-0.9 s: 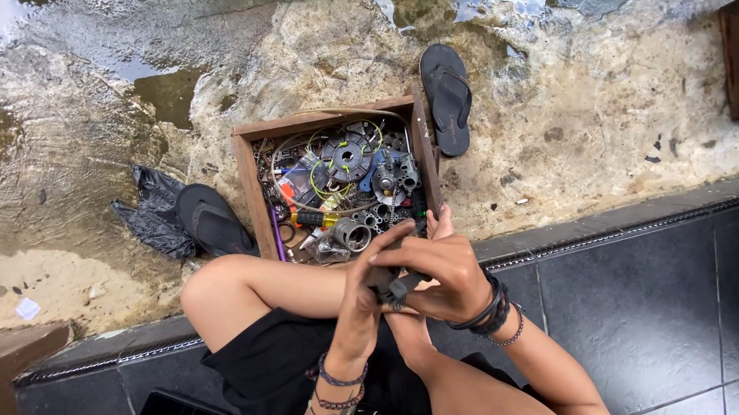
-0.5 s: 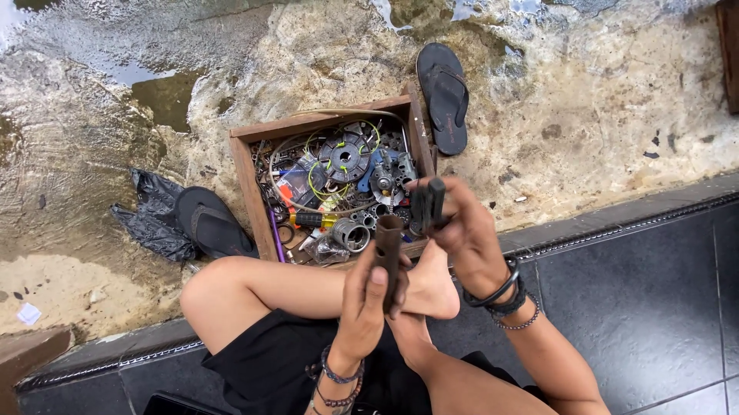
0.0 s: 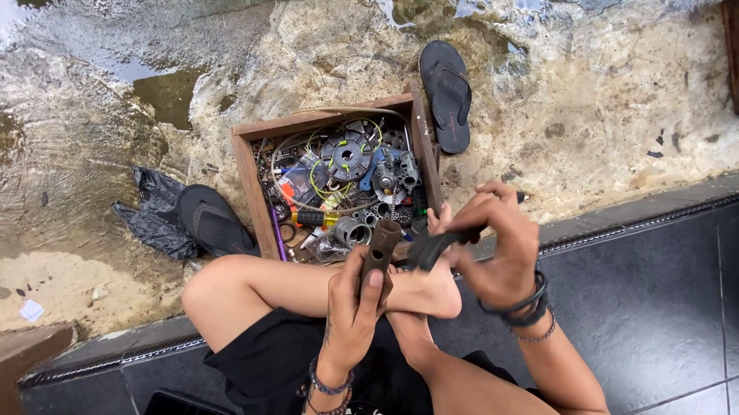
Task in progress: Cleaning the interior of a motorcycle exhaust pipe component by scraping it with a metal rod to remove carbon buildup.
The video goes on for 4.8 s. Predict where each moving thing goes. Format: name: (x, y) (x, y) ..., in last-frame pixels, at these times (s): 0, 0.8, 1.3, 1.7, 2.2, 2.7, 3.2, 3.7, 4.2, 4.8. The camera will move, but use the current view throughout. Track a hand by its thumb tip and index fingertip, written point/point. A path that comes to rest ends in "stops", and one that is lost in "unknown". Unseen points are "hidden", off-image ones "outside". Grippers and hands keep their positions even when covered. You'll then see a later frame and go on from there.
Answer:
rusty metal exhaust tube: (379, 254) (388, 269) (381, 266) (367, 265) (367, 266) (364, 270) (374, 276) (382, 276) stops
black-handled wire brush: (462, 232) (493, 224) (468, 231) (443, 247) (438, 256) (474, 228) (458, 233) (459, 255) (469, 239) (472, 227)
left hand: (379, 273)/(389, 269) (393, 287)/(391, 263) (376, 277)/(380, 260) (363, 280)/(368, 265) (360, 282)/(365, 260) (363, 282)/(365, 265) (387, 293)/(374, 270) (392, 296)/(373, 268) (394, 285)/(372, 265) (397, 289)/(379, 269)
right hand: (424, 257)/(446, 234) (424, 253)/(459, 232) (402, 271)/(434, 244) (389, 281)/(424, 248) (383, 302)/(417, 263) (413, 260)/(444, 233) (406, 265)/(434, 237) (411, 291)/(438, 261) (421, 273)/(447, 245) (416, 262)/(443, 243)

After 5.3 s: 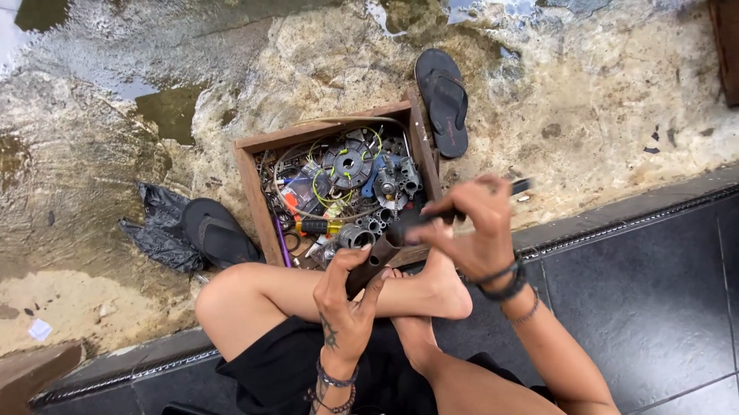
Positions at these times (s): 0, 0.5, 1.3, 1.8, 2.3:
black-handled wire brush: (455, 210) (441, 216) (451, 226) (443, 226) (449, 225)
left hand: (387, 273)/(369, 256) (392, 283)/(373, 265) (388, 282)/(381, 262) (380, 282)/(375, 262) (374, 282)/(368, 251)
right hand: (405, 225)/(432, 209) (403, 252)/(425, 228) (424, 258)/(439, 230) (416, 257)/(430, 236) (406, 260)/(428, 239)

